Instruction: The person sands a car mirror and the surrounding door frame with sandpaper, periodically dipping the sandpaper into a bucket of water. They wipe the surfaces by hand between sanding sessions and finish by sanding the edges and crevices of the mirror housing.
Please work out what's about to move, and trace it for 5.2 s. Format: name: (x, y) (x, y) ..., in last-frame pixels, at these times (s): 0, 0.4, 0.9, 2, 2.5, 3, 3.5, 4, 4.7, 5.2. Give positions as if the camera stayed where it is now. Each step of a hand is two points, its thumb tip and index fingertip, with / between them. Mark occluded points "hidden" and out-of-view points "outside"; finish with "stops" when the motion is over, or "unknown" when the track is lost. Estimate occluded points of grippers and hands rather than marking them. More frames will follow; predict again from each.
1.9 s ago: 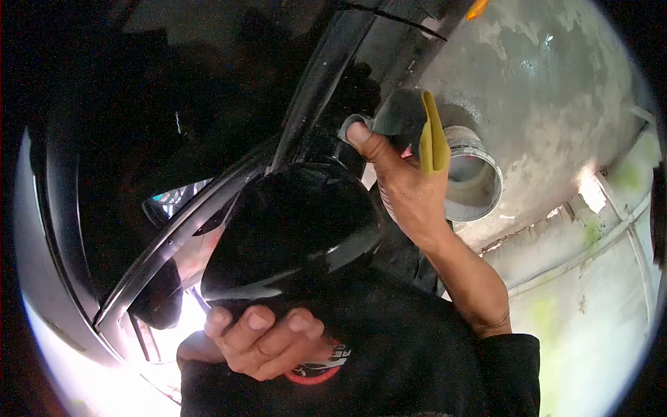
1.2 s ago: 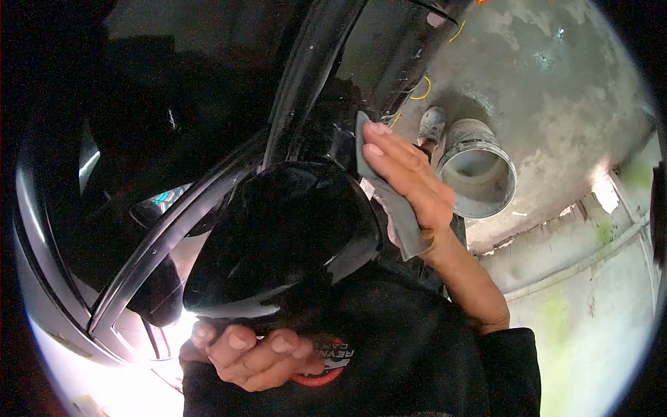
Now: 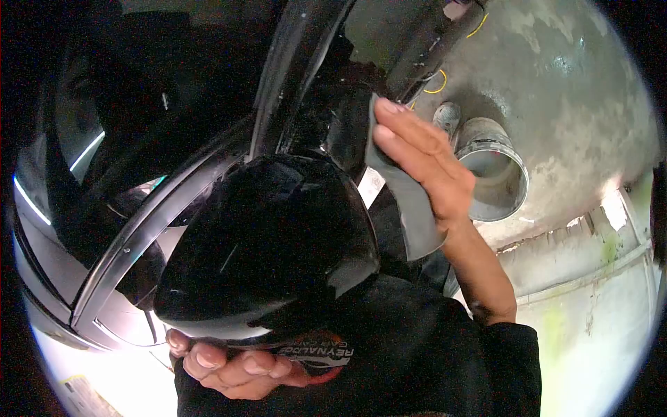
folded gray sandpaper with yellow backing: (406, 193) (381, 222) (402, 211) (403, 238) (427, 273) (322, 343) outside outside outside (214, 409)
left hand: (306, 370)/(284, 350) (308, 378)/(289, 362) (287, 387)/(270, 375) (309, 385)/(301, 372) (303, 353)/(295, 336) (283, 355)/(290, 345) (274, 365)/(274, 344) (264, 375)/(262, 361) (269, 375)/(262, 358) (268, 372)/(266, 352)
right hand: (374, 178)/(367, 125) (361, 197)/(348, 140) (368, 193)/(360, 138) (374, 217)/(346, 169) (405, 281)/(364, 219) (304, 337)/(234, 266) (229, 386)/(178, 343) (214, 399)/(182, 354) (224, 370)/(191, 354) (207, 376)/(186, 321)

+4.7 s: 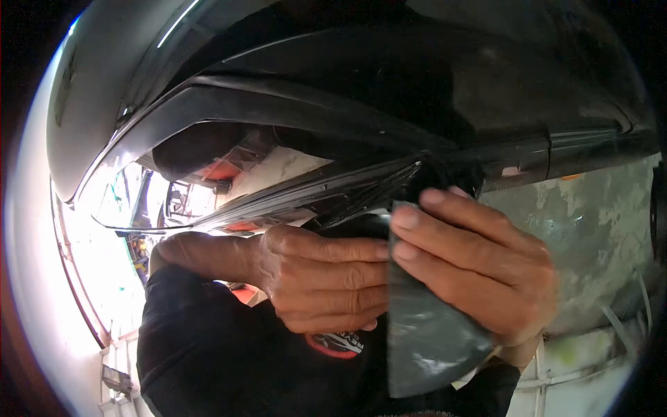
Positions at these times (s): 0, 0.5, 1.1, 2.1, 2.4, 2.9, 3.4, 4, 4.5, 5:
folded gray sandpaper with yellow backing: (427, 325) (499, 272) (484, 213) (554, 219) (531, 218) (510, 221) (520, 213) (501, 218) (507, 229) (514, 214)
left hand: (364, 308)/(371, 289) (373, 303)/(385, 283) (377, 293)/(395, 281) (390, 294)/(394, 285) (382, 295)/(384, 289) (363, 311)/(383, 287) (381, 307)/(393, 287) (382, 312)/(411, 288) (382, 313)/(408, 286) (381, 311)/(395, 284)
right hand: (421, 274)/(408, 248) (453, 264)/(438, 221) (467, 221)/(449, 180) (531, 211)/(542, 192) (503, 208)/(513, 199) (489, 201)/(492, 201) (506, 194)/(509, 195) (495, 194)/(487, 186) (500, 214)/(502, 204) (504, 197)/(505, 204)

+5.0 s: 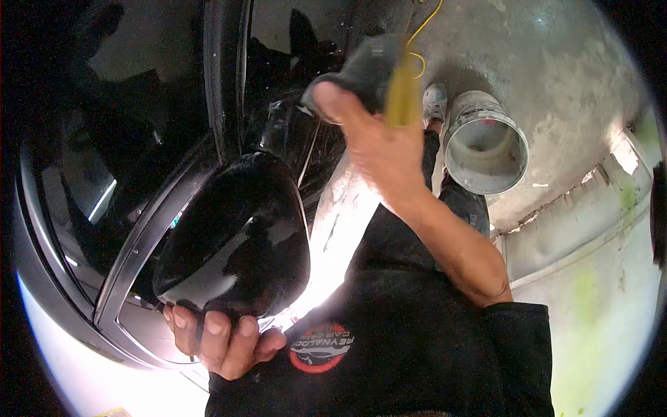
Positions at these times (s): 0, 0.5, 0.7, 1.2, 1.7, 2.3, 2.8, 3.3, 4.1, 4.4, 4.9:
folded gray sandpaper with yellow backing: (372, 78) (325, 195) (336, 189) (348, 143) (308, 78) (293, 86) (292, 188) (293, 170) (297, 163) (304, 143) (287, 189)
left hand: (279, 342)/(250, 324) (276, 348)/(246, 328) (275, 341)/(245, 327) (267, 331)/(250, 326) (253, 316)/(246, 316) (283, 329)/(274, 320) unknown
right hand: (319, 90)/(347, 85) (315, 178)/(293, 125) (312, 174)/(294, 124) (300, 165)/(280, 116) (261, 141)/(288, 85) (258, 131)/(273, 96) (282, 187)/(246, 154) (279, 175)/(246, 146) (282, 168)/(251, 144) (294, 177)/(261, 125) (290, 207)/(251, 143)

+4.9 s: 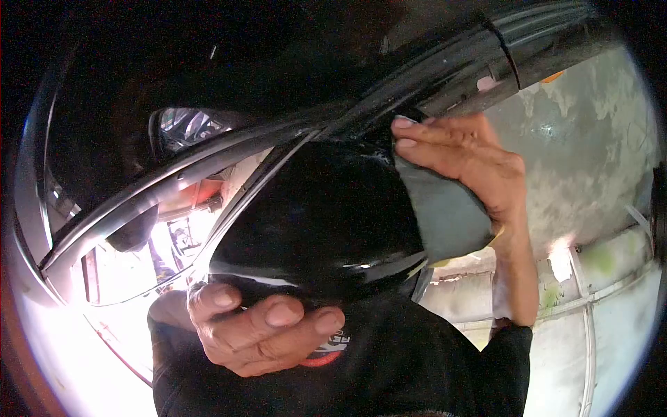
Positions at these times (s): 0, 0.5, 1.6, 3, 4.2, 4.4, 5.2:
folded gray sandpaper with yellow backing: (440, 206) (441, 207) (458, 196) (501, 168) (535, 211) (515, 251) (467, 210)
left hand: (323, 327)/(319, 315) (324, 334)/(329, 314) (316, 309)/(335, 309) (323, 312)/(338, 309) (473, 293)/(501, 249) (500, 262)/(549, 238) (397, 230)/(421, 207)
right hand: (431, 220)/(414, 140) (436, 184)/(412, 156) (430, 214)/(422, 139) (457, 199)/(463, 127) (532, 213)/(537, 196) (516, 256)/(520, 242) (461, 218)/(463, 215)

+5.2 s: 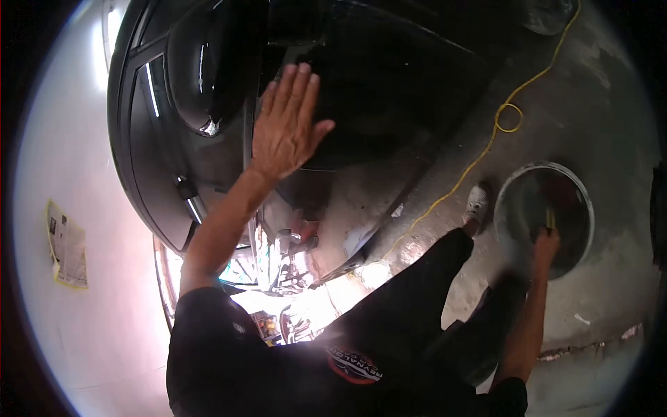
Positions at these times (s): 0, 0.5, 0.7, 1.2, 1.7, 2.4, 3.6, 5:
folded gray sandpaper with yellow backing: (550, 217) hidden hidden hidden (333, 33) (512, 185) outside outside
left hand: (333, 122)/(317, 76) (315, 53)/(295, 8) (336, 42)/outside (332, 97)/(312, 53) (313, 34)/outside (333, 78)/(317, 36) (339, 5)/(357, 5) (245, 11)/(235, 23)
right hand: (543, 227)/(548, 227) (527, 194)/(529, 190) (516, 182)/(516, 178) (552, 202)/(549, 197) (325, 31)/(342, 34) (510, 163)/(516, 159) outside outside

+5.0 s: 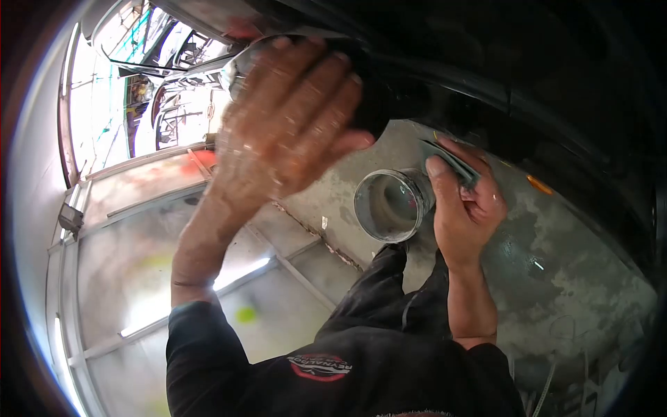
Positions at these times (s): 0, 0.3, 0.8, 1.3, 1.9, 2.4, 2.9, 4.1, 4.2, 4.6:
folded gray sandpaper with yellow backing: (451, 165) (409, 124) (395, 91) (376, 64) (344, 68) (361, 130) (282, 99) (212, 110) (213, 107) (232, 139)
left hand: (367, 134)/(348, 83) (303, 88)/(286, 40) (283, 110)/(280, 45) (278, 107)/(281, 44) (292, 111)/(293, 56) (295, 159)/(287, 113) (229, 118)/(211, 94) (287, 219)/(288, 204) (289, 221)/(291, 206) (289, 223)/(293, 212)
right hand: (429, 163)/(436, 147) (397, 136)/(401, 106) (392, 107)/(389, 84) (393, 75)/(377, 61) (361, 93)/(339, 63) (368, 126)/(328, 92) (303, 95)/(256, 84) (213, 103)/(203, 105) (210, 101)/(202, 105) (229, 132)/(220, 128)

